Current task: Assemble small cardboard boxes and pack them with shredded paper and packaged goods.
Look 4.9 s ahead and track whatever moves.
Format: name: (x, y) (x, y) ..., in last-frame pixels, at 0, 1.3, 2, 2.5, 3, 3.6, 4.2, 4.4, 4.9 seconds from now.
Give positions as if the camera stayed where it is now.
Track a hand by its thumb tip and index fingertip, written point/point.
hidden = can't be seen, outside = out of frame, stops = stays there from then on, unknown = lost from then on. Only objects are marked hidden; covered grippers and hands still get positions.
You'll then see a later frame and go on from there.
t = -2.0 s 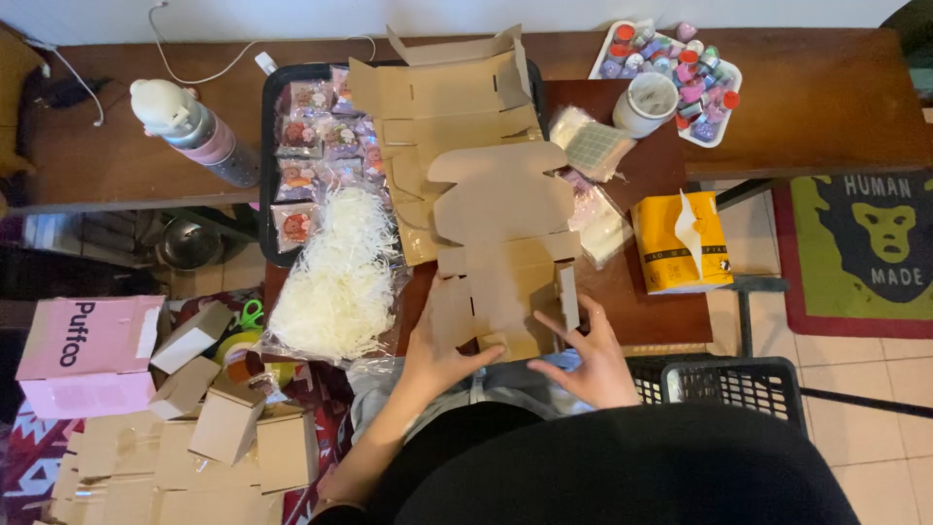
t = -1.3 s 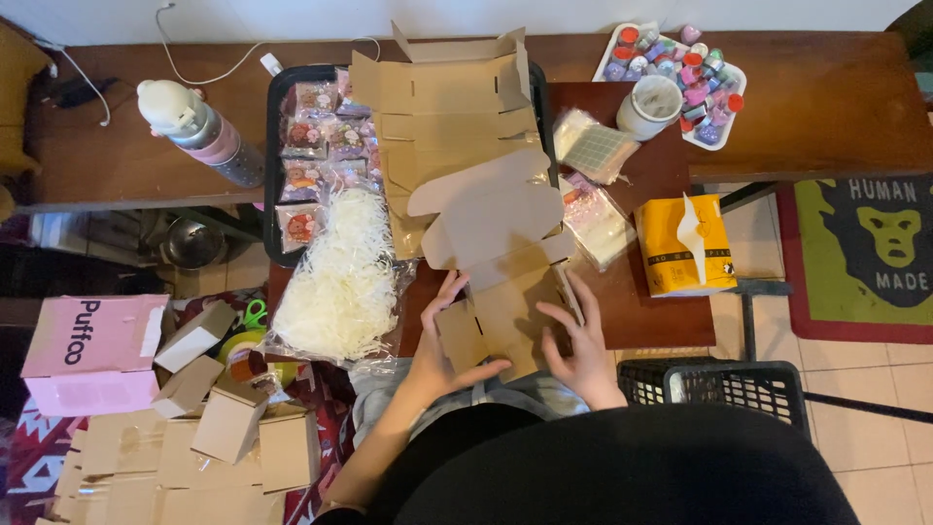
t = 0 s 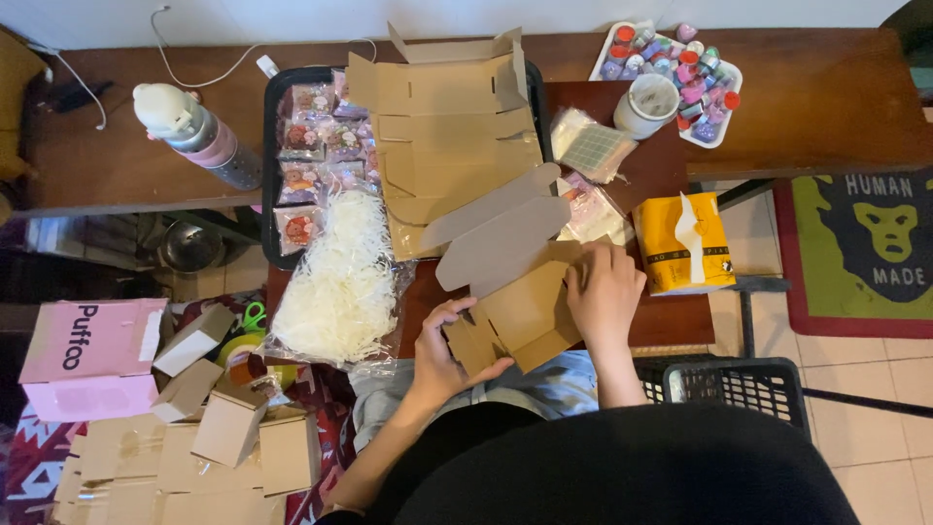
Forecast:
left hand: (508, 360)/(453, 315) (515, 356)/(490, 294) (512, 366)/(500, 304) (516, 359)/(509, 307) (518, 361)/(518, 307) (523, 357)/(500, 319) (511, 359)/(489, 323) (490, 363)/(488, 315) (483, 365)/(481, 315)
right hand: (571, 270)/(584, 247) (545, 239)/(536, 253) (570, 318)/(591, 274) (557, 289)/(557, 268) (563, 281)/(563, 270) (557, 287)/(555, 277) (544, 304)/(556, 286) (485, 360)/(494, 334) (483, 371)/(500, 343)

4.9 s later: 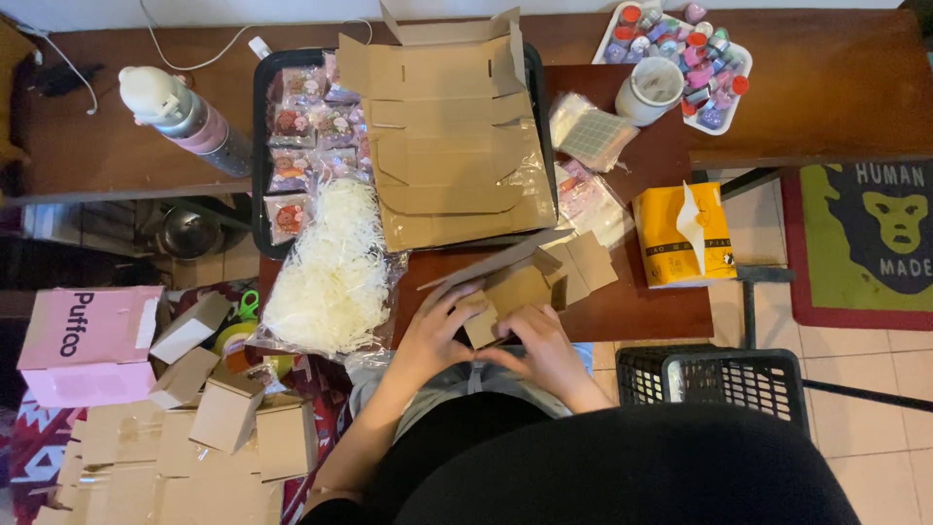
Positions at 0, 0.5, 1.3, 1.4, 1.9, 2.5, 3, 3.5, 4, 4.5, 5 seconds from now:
small brown cardboard mailer box: (515, 289) (514, 286) (508, 286) (508, 286) (510, 284) (511, 286) (509, 283) (509, 278) (487, 294) stops
left hand: (483, 355)/(481, 305) (479, 335)/(481, 300) (470, 353)/(453, 292) (472, 354)/(455, 293) (475, 346)/(465, 295) (476, 346)/(470, 303) (475, 346)/(468, 312) (469, 343)/(471, 301) (460, 349)/(456, 314) (460, 349)/(450, 314) (463, 350)/(450, 293)
right hand: (483, 361)/(500, 334) (469, 343)/(491, 329) (476, 353)/(516, 354) (475, 358)/(505, 349) (475, 359)/(491, 341) (478, 345)/(489, 318) (476, 342)/(485, 305) (474, 342)/(483, 296) (554, 282)/(571, 256) (479, 333)/(473, 323) (466, 328)/(452, 310)

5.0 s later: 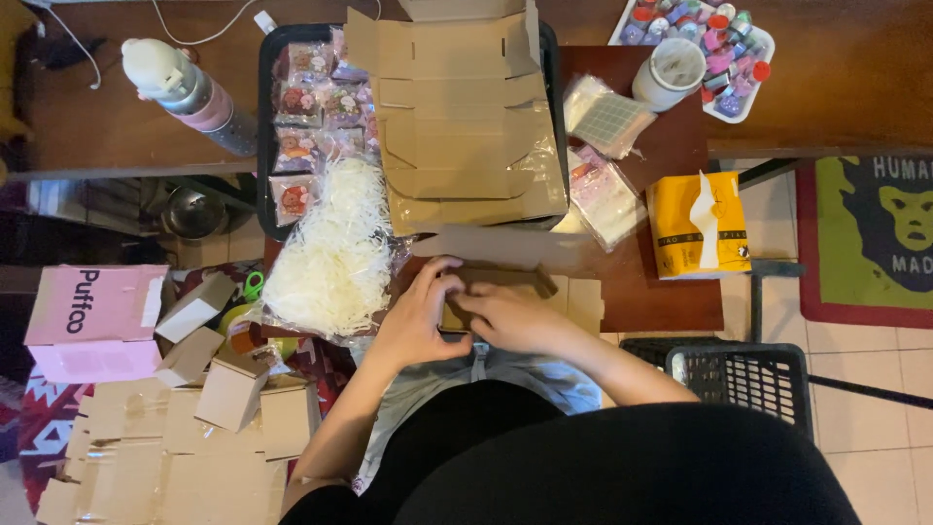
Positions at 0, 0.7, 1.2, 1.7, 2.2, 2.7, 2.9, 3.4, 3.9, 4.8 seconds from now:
small brown cardboard mailer box: (496, 289) (489, 291) (490, 287) (492, 287) (492, 287) (493, 279) (489, 272) (490, 273) (490, 270) (482, 281)
left hand: (470, 340)/(457, 283) (478, 336)/(446, 272) (480, 333)/(447, 267) (475, 335)/(449, 272) (480, 336)/(439, 274) (476, 324)/(449, 270) (482, 318)/(451, 284) (484, 329)/(454, 279) (547, 295)/(538, 266) (524, 331)/(519, 266)
right hand: (473, 318)/(459, 300) (461, 292)/(482, 297) (468, 267)/(446, 287) (468, 263)/(438, 295) (472, 259)/(446, 305) (472, 266)/(482, 317) (529, 273)/(486, 271) (569, 281)/(596, 239) (568, 286)/(606, 239) (516, 303)/(533, 260)

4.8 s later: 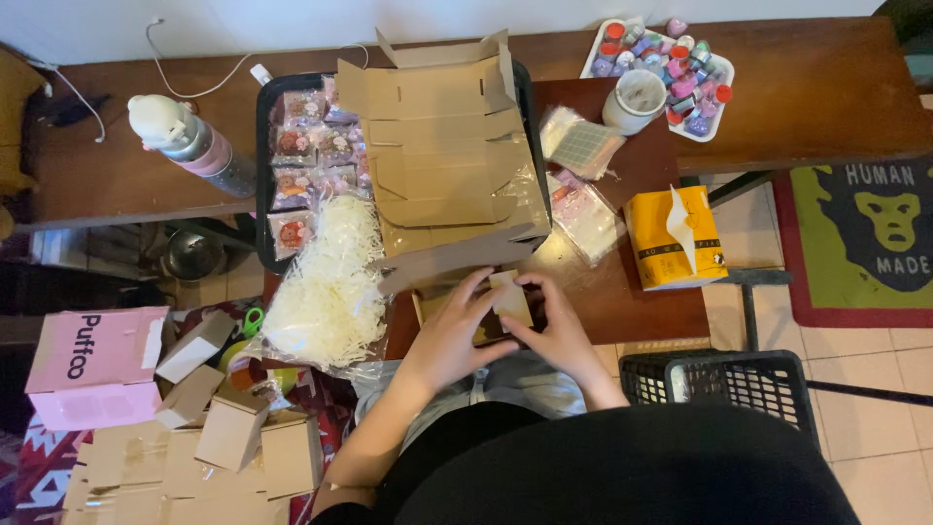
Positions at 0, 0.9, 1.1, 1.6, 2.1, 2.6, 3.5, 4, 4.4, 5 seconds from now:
left hand: (513, 348)/(504, 285) (504, 343)/(493, 299) (505, 345)/(493, 299) (507, 340)/(466, 284) (494, 312)/(466, 264) (498, 306)/(492, 273) (483, 319)/(491, 292) (492, 315)/(490, 289) (504, 322)/(509, 300) (462, 320)/(438, 286)
right hand: (505, 321)/(520, 279) (497, 312)/(518, 277) (500, 314)/(517, 273) (496, 329)/(514, 262) (496, 327)/(509, 257) (499, 313)/(516, 268) (499, 296)/(512, 256) (499, 290)/(510, 263) (514, 286)/(534, 264) (558, 265)/(578, 256)

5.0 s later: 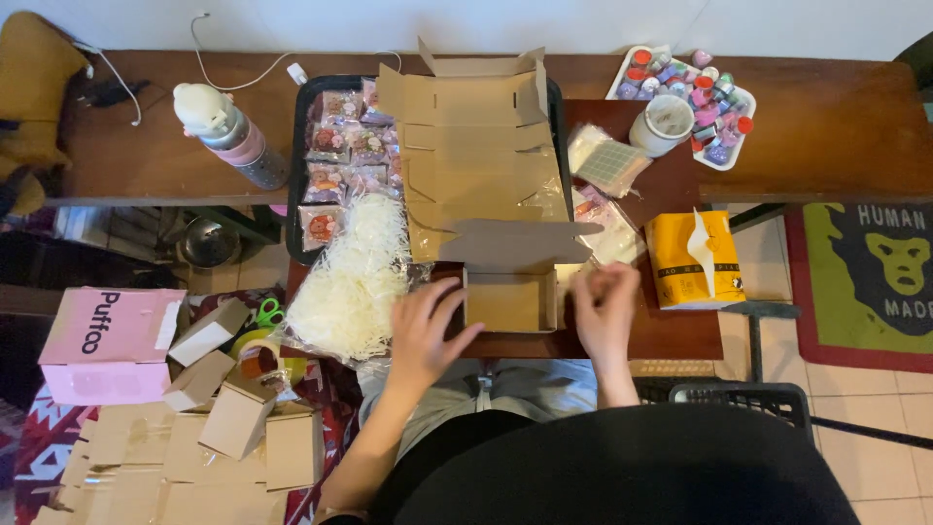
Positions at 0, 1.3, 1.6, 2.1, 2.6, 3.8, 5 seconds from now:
clear plastic bag of white shredded paper: (351, 281) (405, 285) (413, 294) (393, 284) (377, 286) (355, 284) (346, 289)
clump of white shredded paper: hidden (467, 268) (465, 266) (484, 281) (517, 270) (510, 299) (516, 300)
left hand: (481, 326)/(460, 291) (436, 337)/(405, 289) (452, 337)/(448, 314) (426, 319)/(386, 277) (407, 309)/(371, 266) (519, 349)/(496, 306) (440, 263)/(435, 242)
right hand: (576, 279)/(598, 272) (494, 295)/(495, 278) (496, 288)/(495, 267) (545, 291)/(545, 288) (570, 274)/(566, 271) (535, 306)/(526, 293) (453, 266)/(456, 240)

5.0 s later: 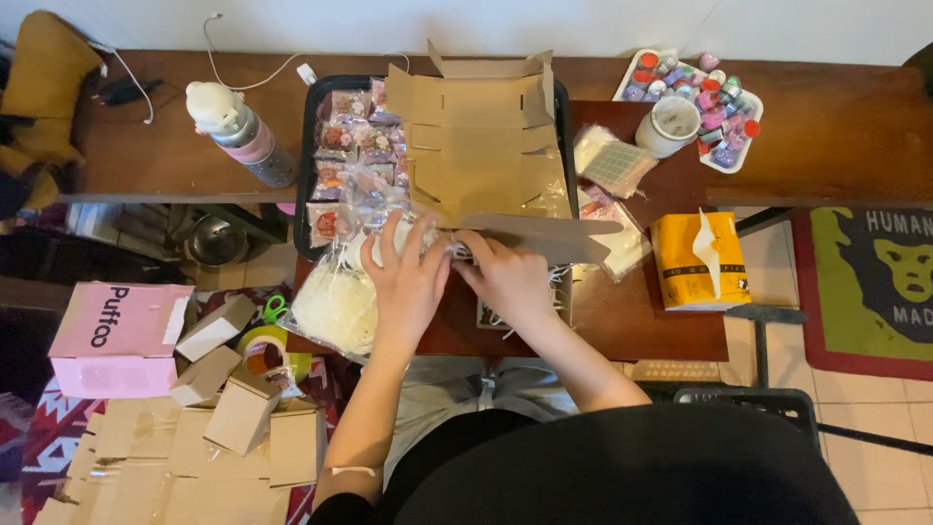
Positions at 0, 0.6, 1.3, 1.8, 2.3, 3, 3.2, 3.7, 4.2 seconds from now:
left hand: (447, 259)/(442, 239) (429, 250)/(424, 250) (454, 266)/(445, 244) (467, 300)/(469, 290) (538, 337)/(534, 327) (521, 309)/(519, 294) (520, 312)/(522, 285) (505, 317)/(509, 300) (509, 305)/(514, 302)
right hand: (459, 262)/(463, 236) (538, 253)/(534, 246) (533, 301)/(528, 291) (584, 295)/(573, 276) (537, 335)/(535, 322) (559, 295)/(567, 281) (561, 295)/(559, 284) (523, 299)/(520, 290) (559, 313)/(558, 296)

